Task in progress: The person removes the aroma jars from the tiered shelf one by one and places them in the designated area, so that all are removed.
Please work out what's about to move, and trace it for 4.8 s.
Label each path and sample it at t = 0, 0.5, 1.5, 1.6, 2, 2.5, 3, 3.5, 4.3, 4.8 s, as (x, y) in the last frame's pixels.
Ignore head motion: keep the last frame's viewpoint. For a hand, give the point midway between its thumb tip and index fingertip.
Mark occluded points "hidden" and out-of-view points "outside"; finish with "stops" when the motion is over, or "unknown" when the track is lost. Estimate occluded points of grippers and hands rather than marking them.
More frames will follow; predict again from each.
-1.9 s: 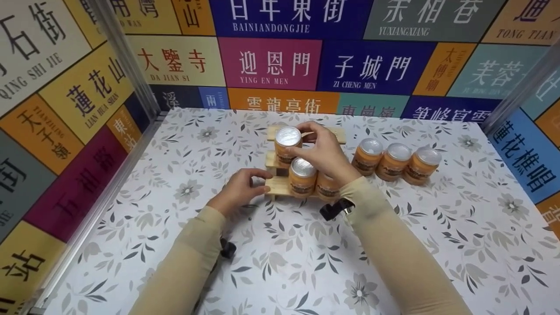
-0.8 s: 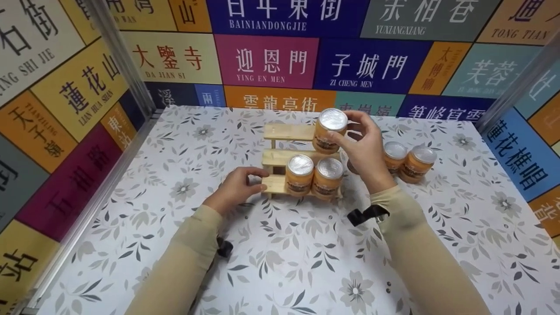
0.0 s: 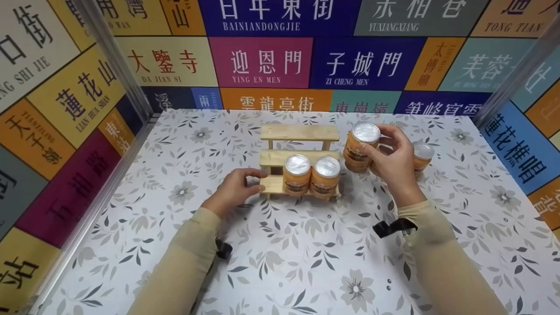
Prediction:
orange aroma jar with silver lid: (361, 144) (360, 157) (358, 171) stops
right hand: (373, 131) (371, 147) (369, 162) (368, 162) (370, 160) (369, 157) (359, 154) (349, 159) (334, 165) (334, 165)

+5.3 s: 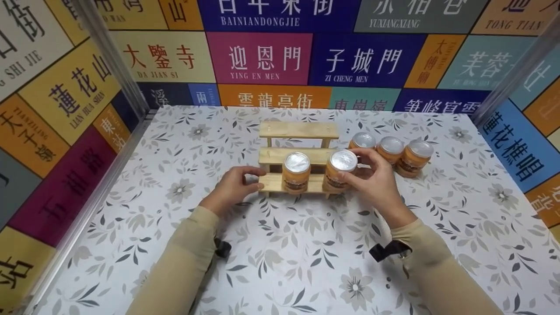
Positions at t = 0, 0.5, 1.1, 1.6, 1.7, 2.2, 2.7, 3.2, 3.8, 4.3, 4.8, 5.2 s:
orange aroma jar with silver lid: (339, 171) (357, 167) (384, 167) (395, 169) (394, 170) (391, 174) (389, 178) stops
right hand: (349, 159) (368, 155) (396, 154) (406, 156) (405, 157) (402, 162) (401, 167) (399, 166) (395, 156) (369, 161) (341, 169) (322, 170)

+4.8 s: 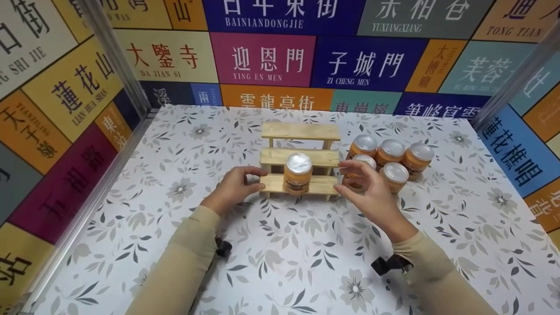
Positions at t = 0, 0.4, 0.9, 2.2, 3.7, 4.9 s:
orange aroma jar with silver lid: (297, 173) (297, 173) (297, 174) (303, 178) (344, 167) (400, 156)
right hand: (343, 170) (323, 171) (312, 166) (312, 166) (355, 155) (412, 142)

